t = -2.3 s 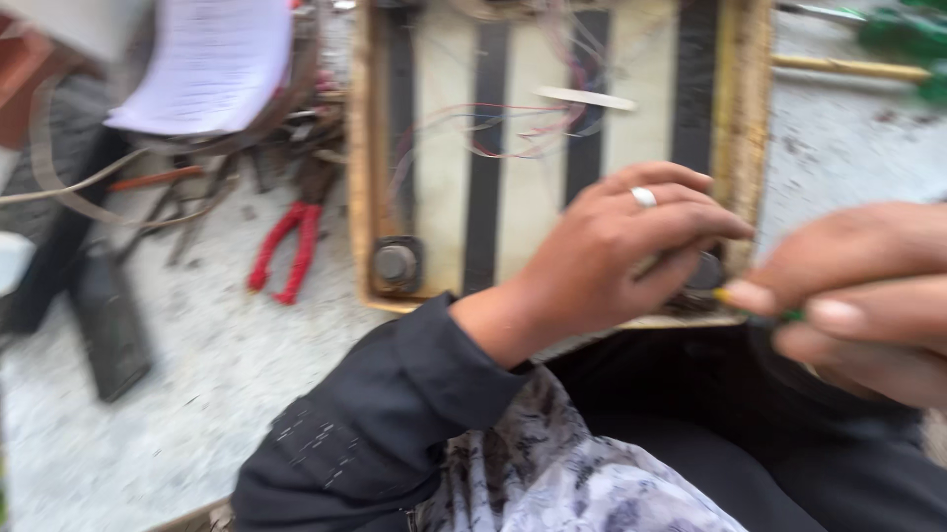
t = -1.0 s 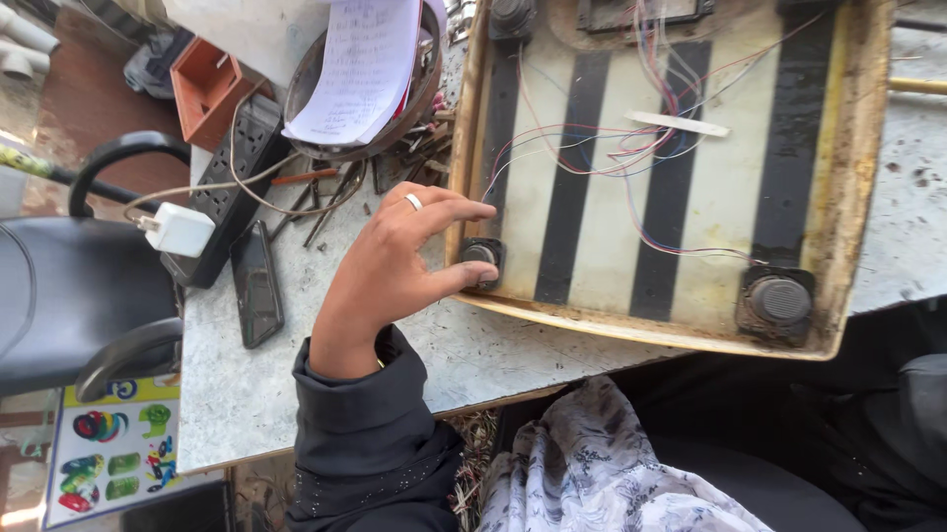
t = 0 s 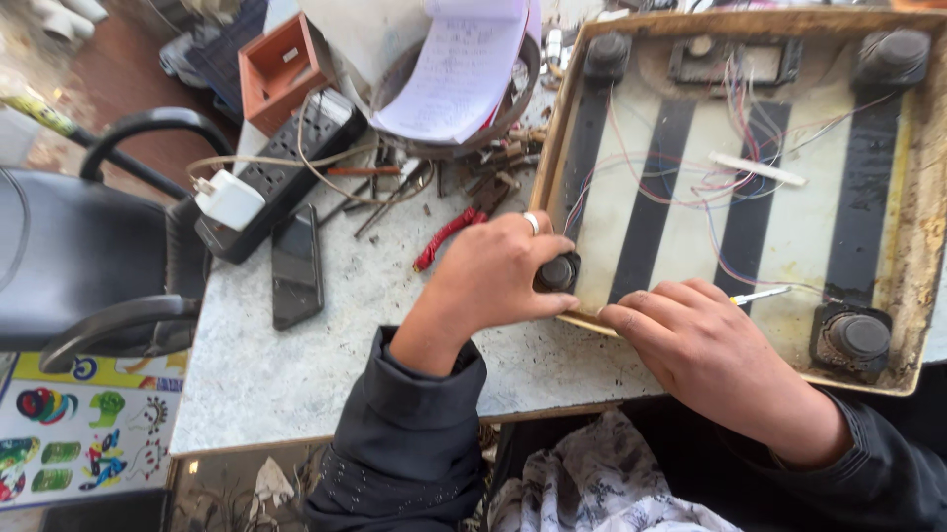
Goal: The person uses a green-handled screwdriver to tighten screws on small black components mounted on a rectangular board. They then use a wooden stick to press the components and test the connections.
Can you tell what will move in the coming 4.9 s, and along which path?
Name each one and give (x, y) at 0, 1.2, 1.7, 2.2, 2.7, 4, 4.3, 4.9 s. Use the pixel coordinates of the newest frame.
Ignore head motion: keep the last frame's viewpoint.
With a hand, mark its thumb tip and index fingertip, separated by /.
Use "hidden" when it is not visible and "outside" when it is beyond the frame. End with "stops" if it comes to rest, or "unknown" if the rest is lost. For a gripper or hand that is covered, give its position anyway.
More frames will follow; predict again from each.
open weighing scale body with black stripes: (732, 192) (701, 171) (694, 179) (694, 179) (694, 179) (715, 158) (710, 162) (722, 157)
small green tester screwdriver: (740, 300) (750, 286) outside outside outside stops
long screwdriver with yellow shaft and green handle: outside outside outside outside outside hidden hidden (726, 359)
left hand: (571, 304)/(564, 251) (578, 291)/(552, 259) (586, 257)/(574, 220) (584, 250)/(577, 213) (576, 241)/(575, 202) (573, 185)/(549, 132) (567, 182)/(547, 134) (541, 188)/(551, 145)
right hand: (632, 346)/(606, 318) (647, 297)/(624, 271) outside outside outside unknown

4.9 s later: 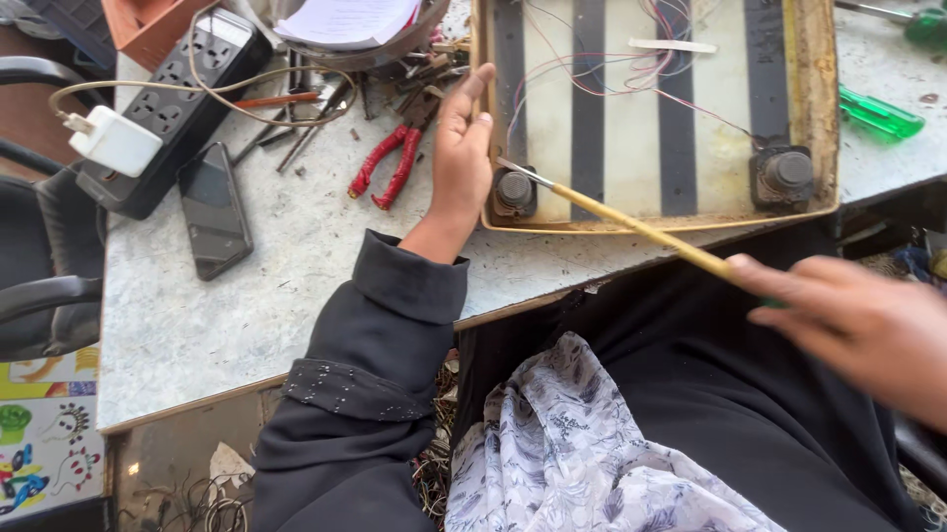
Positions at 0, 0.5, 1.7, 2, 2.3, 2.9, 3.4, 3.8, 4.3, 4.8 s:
open weighing scale body with black stripes: (658, 62) (652, 67) (592, 80) (690, 38) (691, 53) (716, 51) (727, 59) (694, 56) stops
long screwdriver with yellow shaft and green handle: (681, 248) (760, 271) (708, 234) (784, 234) (753, 253) (743, 252) (740, 265) (734, 269) (751, 233) (754, 201)
black round scale foot cap: (513, 191) (513, 191) (513, 191) (543, 155) (540, 173) (537, 168) (536, 176) (532, 176) (518, 176) (518, 176)
left hand: (486, 114)/(490, 66) (505, 114)/(489, 67) (467, 136)/(445, 91) (568, 182)/(533, 124) (558, 199)/(531, 150) (544, 182)/(521, 149) (544, 183)/(525, 144) (530, 169)/(515, 136) (482, 131)/(479, 103) (467, 120)/(463, 93)
right hand: (767, 327)/(744, 264) (838, 277)/(835, 280) (784, 310)/(744, 247) (861, 322)/(841, 253) (823, 331)/(813, 274) (808, 336)/(802, 276) (800, 342)/(788, 284) (805, 337)/(796, 301) (816, 302)/(795, 270) (626, 229)/(589, 203)

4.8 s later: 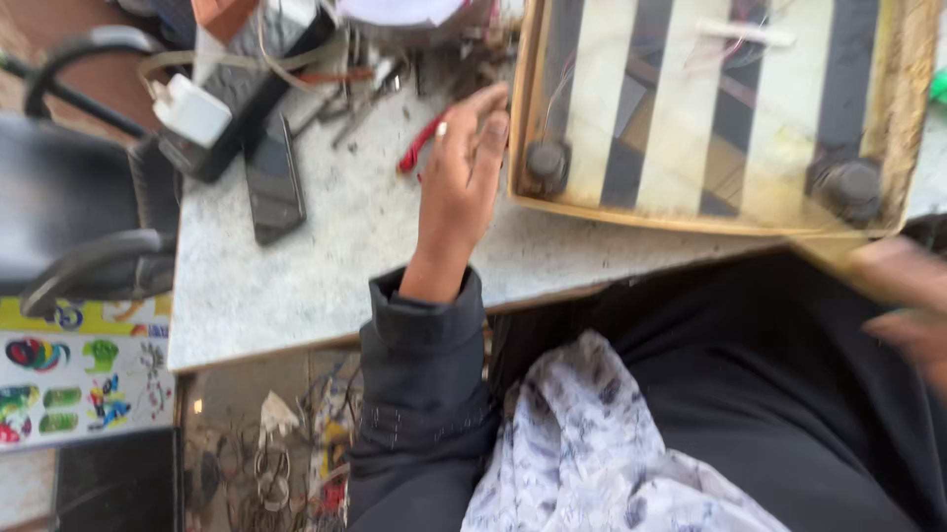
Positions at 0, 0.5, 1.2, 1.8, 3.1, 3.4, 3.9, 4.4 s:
open weighing scale body with black stripes: (718, 52) (718, 52) (687, 75) (677, 41) (719, 154) (686, 149) (682, 150) (678, 134)
long screwdriver with yellow shaft and green handle: (799, 222) outside outside outside outside outside outside outside
black round scale foot cap: (546, 163) (546, 163) (546, 163) (560, 209) (871, 309) (843, 278) (843, 278) (868, 245)
left hand: (497, 119)/(498, 90) (528, 146)/(507, 110) (496, 67)/(505, 74) (484, 78)/(493, 80) (665, 331)/(670, 316) (684, 339)/(672, 362) (808, 336)/(771, 284) (833, 305)/(792, 279)
right hand: (659, 238)/(621, 208) (914, 339)/(882, 285) outside outside outside outside outside outside

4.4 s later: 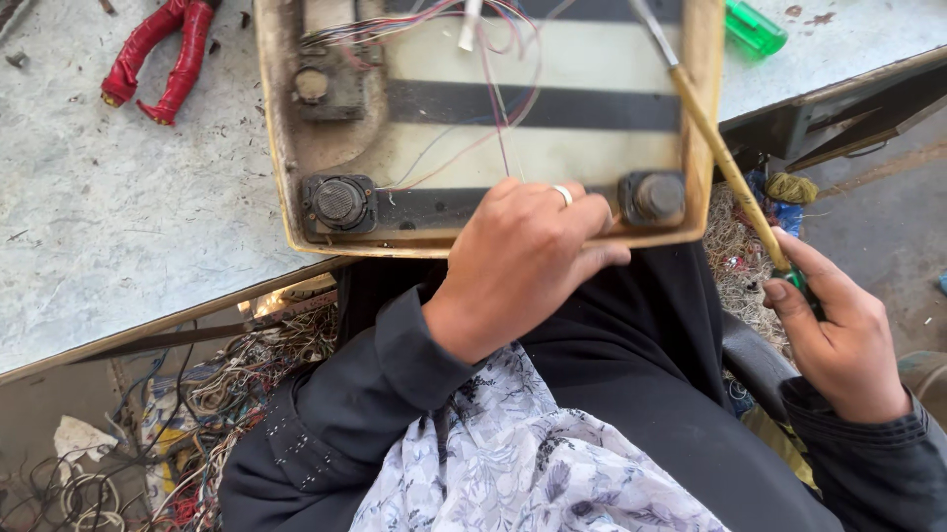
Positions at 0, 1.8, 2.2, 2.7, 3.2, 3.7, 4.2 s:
open weighing scale body with black stripes: (488, 66) (487, 82) (503, 95) (517, 126) (526, 147) (526, 139) (456, 138)
long screwdriver with yellow shaft and green handle: (735, 177) (855, 289) (868, 271) (878, 258) (863, 253) (800, 232) (715, 224)
black round scale foot cap: (653, 197) (709, 88) (728, 90) (742, 68) (717, 79) (712, 23) outside
left hand: (623, 258)/(589, 231) (570, 302)/(576, 223) (439, 290)/(424, 191) (539, 375)/(497, 268) (333, 94)/(338, 51) (314, 138)/(310, 88) (243, 155)/(241, 113)
right hand: (770, 288)/(782, 237) (936, 362)/(934, 348) (934, 343)/(929, 329) (925, 329)/(920, 313) (905, 324)/(892, 307) (827, 331)/(841, 281) (756, 293)/(731, 258)

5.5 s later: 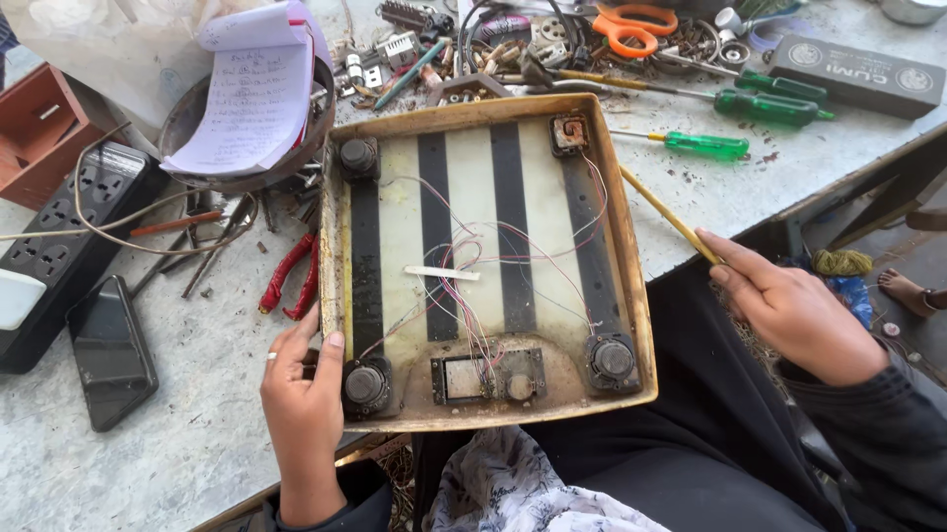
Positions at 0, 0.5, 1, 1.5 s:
open weighing scale body with black stripes: (481, 266) (479, 274) (475, 276) (455, 338)
long screwdriver with yellow shaft and green handle: (681, 226) (762, 230) (772, 216) (749, 278)
left hand: (335, 334)/(317, 304) (342, 344)/(318, 311) (324, 328)/(309, 298) (321, 396)/(224, 365)
right hand: (717, 281)/(712, 236) (834, 299)/(816, 251) (863, 268)/(849, 278) (822, 285)/(812, 314)

